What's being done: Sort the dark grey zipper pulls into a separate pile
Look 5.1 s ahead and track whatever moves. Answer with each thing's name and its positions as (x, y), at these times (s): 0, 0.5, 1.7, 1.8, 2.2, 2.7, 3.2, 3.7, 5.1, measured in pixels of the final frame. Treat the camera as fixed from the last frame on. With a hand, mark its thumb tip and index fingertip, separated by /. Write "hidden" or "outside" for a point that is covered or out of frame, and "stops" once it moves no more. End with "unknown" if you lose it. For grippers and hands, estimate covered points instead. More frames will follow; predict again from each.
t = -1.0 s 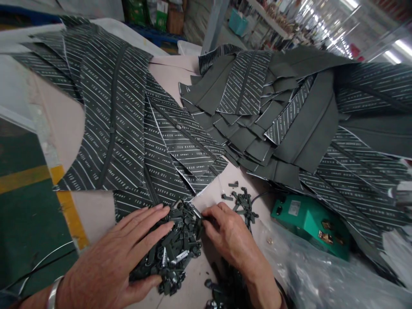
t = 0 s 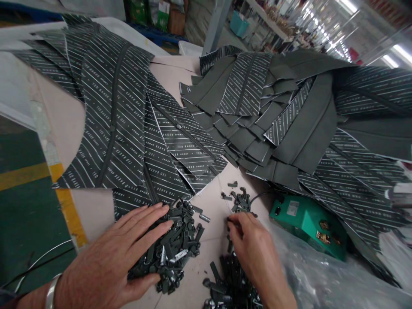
right hand: (233, 227)/(227, 225) (205, 233)/(200, 231) (208, 236)/(200, 229) (216, 234)/(208, 228) (209, 250)/(206, 235) (201, 255)/(198, 253) (233, 245)/(229, 237) (203, 247)/(198, 240) (195, 234)/(194, 216)

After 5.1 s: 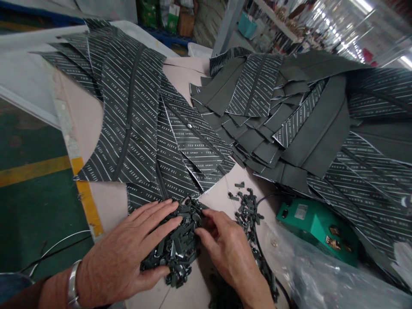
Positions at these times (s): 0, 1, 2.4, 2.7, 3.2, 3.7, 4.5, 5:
dark grey zipper pull: hidden hidden hidden (197, 210) (199, 213) (229, 211) hidden hidden
right hand: (203, 231)/(202, 214) (237, 238)/(230, 237) (236, 207)/(234, 202) (208, 215)/(202, 205) (205, 214)/(199, 213) (231, 215)/(228, 209) (219, 254)/(204, 258) (201, 266)/(199, 267)

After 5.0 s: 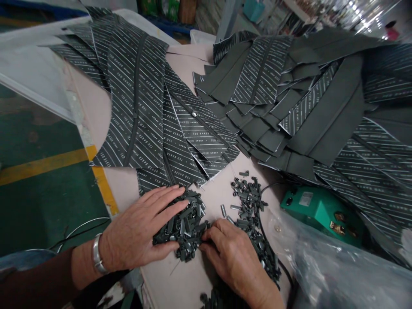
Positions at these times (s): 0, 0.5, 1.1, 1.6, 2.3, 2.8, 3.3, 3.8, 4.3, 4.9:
dark grey zipper pull: hidden (207, 232) (237, 235) hidden hidden hidden hidden hidden hidden hidden
dark grey zipper pull: hidden hidden hidden (202, 232) (229, 231) hidden hidden hidden hidden hidden
dark grey zipper pull: hidden hidden hidden hidden hidden (192, 253) (200, 249) hidden hidden hidden
dark grey zipper pull: hidden hidden hidden hidden hidden hidden hidden hidden (193, 251) (222, 237)
right hand: (207, 245)/(205, 246) (211, 243)/(206, 245) (239, 241)/(232, 234) (205, 237)/(201, 234) (231, 241)/(226, 235) (197, 260)/(196, 257) (206, 257)/(204, 264) (214, 257)/(212, 242) (199, 263)/(191, 258) (224, 247)/(222, 245)

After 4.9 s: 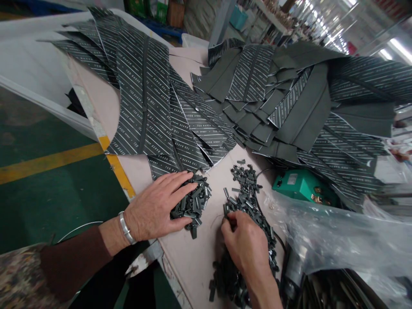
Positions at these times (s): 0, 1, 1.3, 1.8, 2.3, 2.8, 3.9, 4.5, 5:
dark grey zipper pull: hidden hidden hidden hidden hidden hidden (195, 221) (206, 228) hidden
left hand: (188, 213)/(197, 187) (187, 214)/(196, 187) (186, 212)/(196, 187) (185, 210)/(196, 187) (182, 201)/(195, 188) stops
right hand: (229, 222)/(227, 221) (209, 230)/(202, 235) (236, 233)/(233, 222) (203, 231)/(200, 230) (203, 239)/(203, 226) (196, 213)/(202, 207) (189, 224)/(199, 220) (216, 233)/(214, 240) (185, 231)/(190, 220)

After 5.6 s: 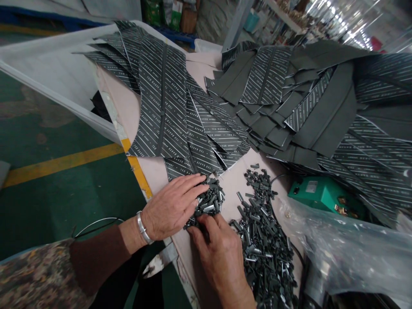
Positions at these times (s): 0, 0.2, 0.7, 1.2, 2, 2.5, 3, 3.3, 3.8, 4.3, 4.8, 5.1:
dark grey zipper pull: (195, 223) (196, 223) (223, 253) hidden hidden hidden hidden hidden hidden hidden hidden hidden
dark grey zipper pull: hidden hidden hidden (185, 221) (213, 251) hidden hidden hidden hidden hidden hidden hidden
dark grey zipper pull: hidden hidden hidden hidden hidden hidden hidden hidden (205, 217) (219, 243) hidden hidden
left hand: (194, 200)/(209, 188) (194, 200)/(209, 188) (189, 191)/(202, 180) (187, 188)/(200, 178) (189, 190)/(201, 180) (192, 192)/(202, 181) stops
right hand: (196, 228)/(197, 224) (201, 228)/(199, 229) (230, 255)/(223, 247) (187, 225)/(187, 226) (225, 256)/(219, 255) (212, 216)/(215, 210) (216, 220)/(214, 224) (219, 219)/(213, 223) (206, 221)/(204, 218) (223, 249)/(221, 253) (207, 215)/(213, 212) (208, 212)/(210, 209)

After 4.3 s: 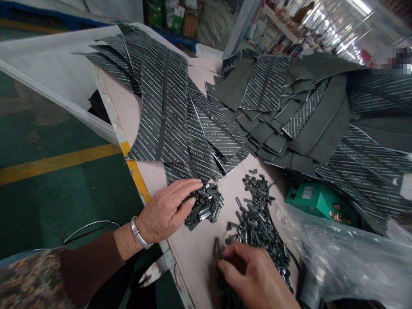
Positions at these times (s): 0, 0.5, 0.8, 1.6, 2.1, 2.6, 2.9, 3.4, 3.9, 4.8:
dark grey zipper pull: hidden (209, 217) (208, 213) (225, 231) hidden hidden hidden hidden hidden hidden
dark grey zipper pull: hidden hidden hidden hidden hidden (203, 224) (219, 239) hidden hidden hidden
right hand: (221, 257)/(219, 260) (205, 221)/(211, 217) (206, 218)/(209, 215) (229, 240)/(228, 240) (195, 228)/(203, 213) (200, 228)/(202, 230) (218, 241)/(216, 249) (238, 248)/(237, 253) (216, 211)/(216, 209) (246, 200)/(251, 194)

